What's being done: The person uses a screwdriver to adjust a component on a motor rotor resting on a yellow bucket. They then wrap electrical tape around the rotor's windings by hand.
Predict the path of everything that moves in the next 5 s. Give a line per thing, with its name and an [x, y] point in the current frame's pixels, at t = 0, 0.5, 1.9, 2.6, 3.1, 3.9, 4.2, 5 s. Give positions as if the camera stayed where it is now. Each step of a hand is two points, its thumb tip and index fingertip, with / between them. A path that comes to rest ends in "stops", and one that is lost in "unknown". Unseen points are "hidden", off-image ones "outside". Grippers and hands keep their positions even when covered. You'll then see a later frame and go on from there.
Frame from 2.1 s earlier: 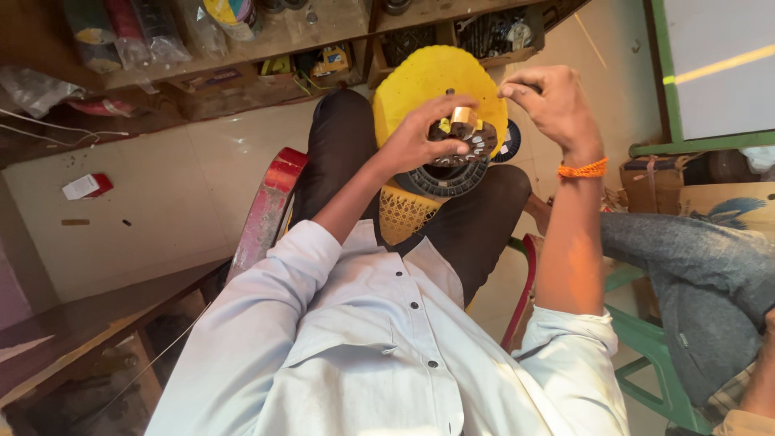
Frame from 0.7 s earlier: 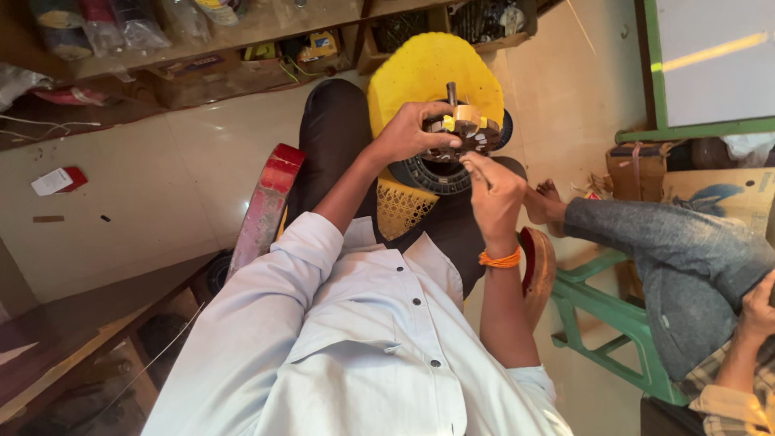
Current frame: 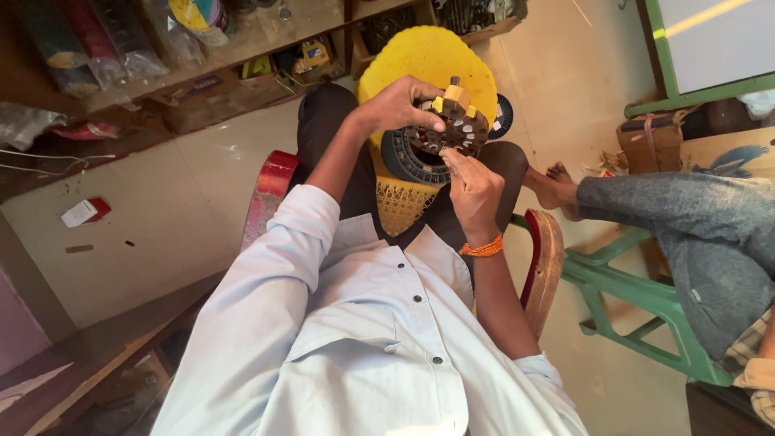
thin copper wire: [442, 150] [445, 161] [481, 68] [554, 98] [531, 93] [520, 11] [536, 17] [439, 179]
left hand: [444, 132]/[455, 106] [445, 166]/[445, 150] [452, 132]/[448, 131] [437, 131]/[430, 112] [457, 130]/[450, 99] [446, 134]/[452, 101] [444, 133]/[452, 100] [448, 133]/[461, 104]
right hand: [448, 161]/[446, 149] [450, 167]/[448, 157] [487, 65]/[484, 64] [560, 99]/[558, 93] [544, 92]/[543, 86] outside [548, 12]/[546, 9] [448, 185]/[447, 182]

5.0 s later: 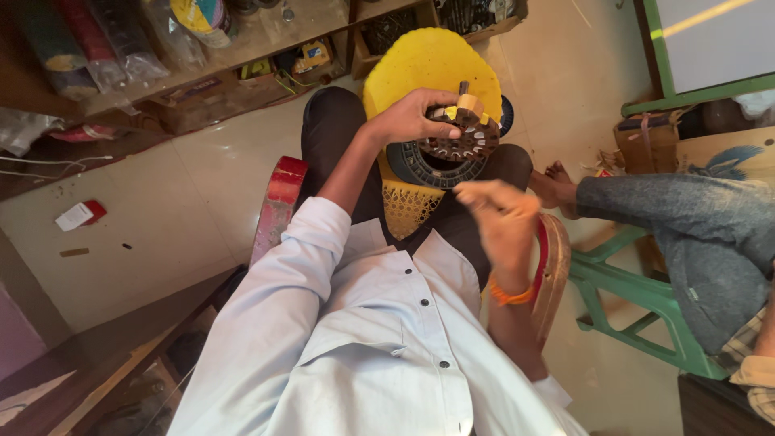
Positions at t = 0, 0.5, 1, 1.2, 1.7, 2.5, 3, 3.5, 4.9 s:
thin copper wire: [454, 185] [426, 206] [474, 161] [459, 105] [482, 80] [545, 84] [543, 86] [535, 76] [440, 182]
left hand: [459, 138]/[472, 108] [449, 132]/[444, 81] [453, 159]/[451, 151] [453, 139]/[457, 142] [460, 138]/[462, 139] [473, 136]/[457, 59] [459, 144]/[472, 89] [459, 142]/[466, 102] [453, 145]/[445, 106]
right hand: [463, 191]/[462, 188] [430, 209]/[426, 208] [492, 173]/[487, 165] [475, 86]/[472, 79] [494, 80]/[494, 76] [554, 76]/[557, 79] [557, 77]/[553, 83] [549, 68]/[544, 75] [444, 180]/[449, 180]

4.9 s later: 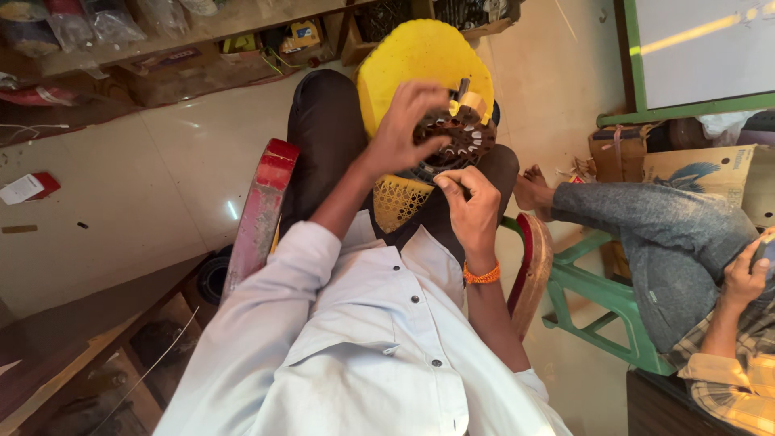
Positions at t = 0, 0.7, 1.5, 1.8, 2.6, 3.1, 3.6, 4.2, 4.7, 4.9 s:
thin copper wire: [435, 177] [471, 66] [485, 120] [476, 126] [463, 172] [469, 98] [483, 86] [478, 92] [505, 107] [494, 112]
left hand: [450, 141]/[446, 100] [454, 131]/[458, 129] [453, 130]/[453, 131] [451, 131]/[451, 130] [452, 156]/[455, 151] [456, 136]/[454, 130] [461, 132]/[464, 133] [455, 128]/[454, 133] [456, 124]/[448, 138] [454, 126]/[446, 136]
right hand: [439, 175]/[443, 176] [481, 56]/[481, 54] [502, 116]/[499, 116] [494, 125]/[492, 123] [473, 187]/[472, 179] [487, 85]/[483, 86] [491, 77]/[488, 79] [485, 87]/[485, 88] [522, 107]/[518, 103] [512, 108]/[509, 103]

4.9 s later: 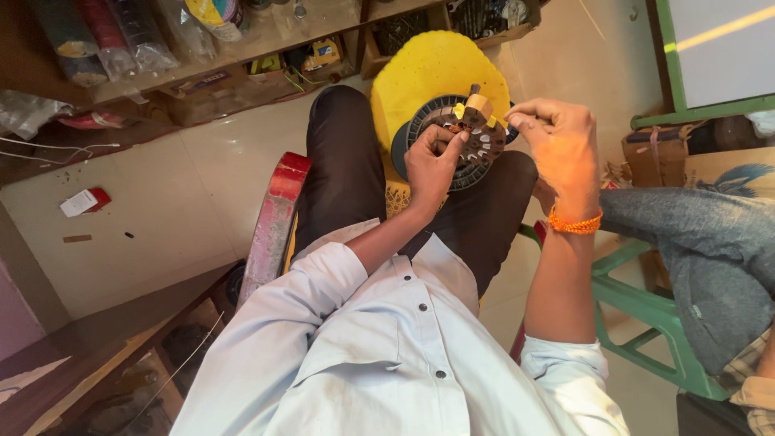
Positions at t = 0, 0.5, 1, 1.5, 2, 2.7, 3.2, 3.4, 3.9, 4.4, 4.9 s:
thin copper wire: [501, 119] [507, 128] [479, 138] [464, 160] [464, 175] [472, 92] [485, 88] [480, 87] [524, 113] [483, 146] [467, 146]
left hand: [462, 134]/[456, 144] [465, 133]/[457, 146] [464, 133]/[455, 147] [465, 132]/[453, 150] [456, 173]/[472, 165] [462, 142]/[462, 138] [466, 140]/[466, 138] [461, 144]/[461, 143] [460, 144]/[459, 144] [469, 138]/[459, 56] [466, 144]/[456, 52]
right hand: [518, 114]/[515, 109] [526, 127]/[522, 124] [489, 146]/[488, 137] [470, 170]/[468, 158] [466, 178]/[464, 173] [485, 80]/[488, 78] [494, 84]/[497, 84] [488, 82]/[491, 82] [536, 111]/[535, 113] [498, 144]/[496, 140] [473, 148]/[475, 144]

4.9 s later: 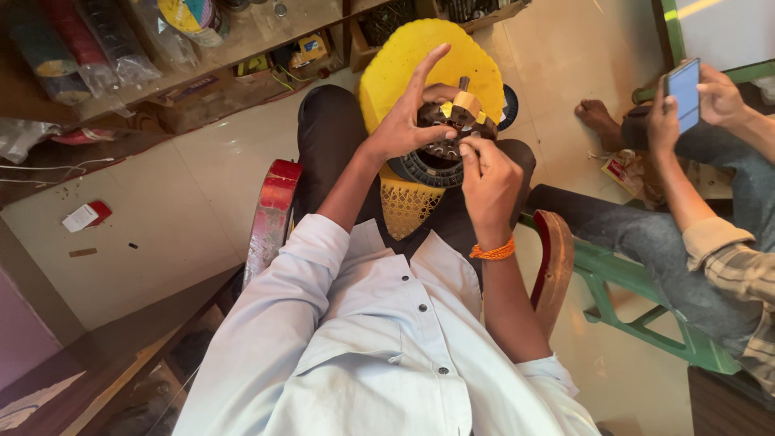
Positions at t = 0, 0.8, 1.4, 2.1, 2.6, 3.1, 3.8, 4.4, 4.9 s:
thin copper wire: [460, 142] [479, 122] [478, 124] [487, 119] [493, 113] [445, 152] [453, 184] [456, 86] [479, 95]
left hand: [459, 139]/[443, 45] [453, 123]/[453, 51] [455, 143]/[477, 107] [462, 139]/[474, 106] [461, 139]/[471, 109] [455, 141]/[465, 112] [451, 173]/[461, 161] [448, 135]/[451, 131] [445, 133]/[446, 132]
right hand: [466, 144]/[468, 139] [484, 124]/[488, 120] [488, 132]/[485, 122] [500, 121]/[494, 116] [508, 115]/[500, 110] [462, 164]/[450, 150] [467, 188]/[464, 181] [468, 79]/[464, 74] [490, 95]/[489, 93]

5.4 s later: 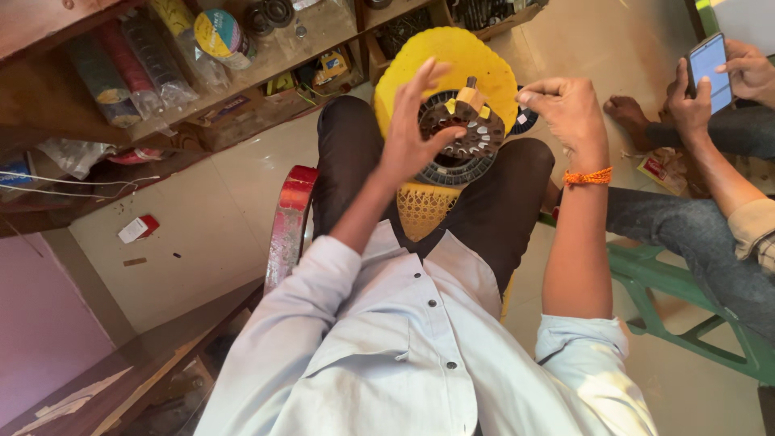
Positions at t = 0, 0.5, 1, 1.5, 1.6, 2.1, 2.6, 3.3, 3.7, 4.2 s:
thin copper wire: [515, 99] [490, 114] [465, 148] [459, 157] [465, 168] [476, 65] [460, 65] [470, 77] [492, 103] [504, 101]
left hand: [459, 132]/[433, 73] [460, 134]/[461, 73] [461, 133]/[456, 59] [455, 140]/[446, 99] [462, 159]/[462, 144] [463, 127]/[466, 124] [458, 133]/[460, 128] [460, 134]/[458, 130] [461, 130]/[461, 130] [463, 124]/[465, 131]
right hand: [524, 97]/[522, 92] [504, 108]/[497, 107] [472, 154]/[469, 144] [465, 161]/[465, 153] [467, 170]/[474, 166] [483, 55]/[485, 53] [467, 53]/[470, 50] [478, 66]/[477, 68] [502, 97]/[504, 96] [514, 98]/[515, 93]

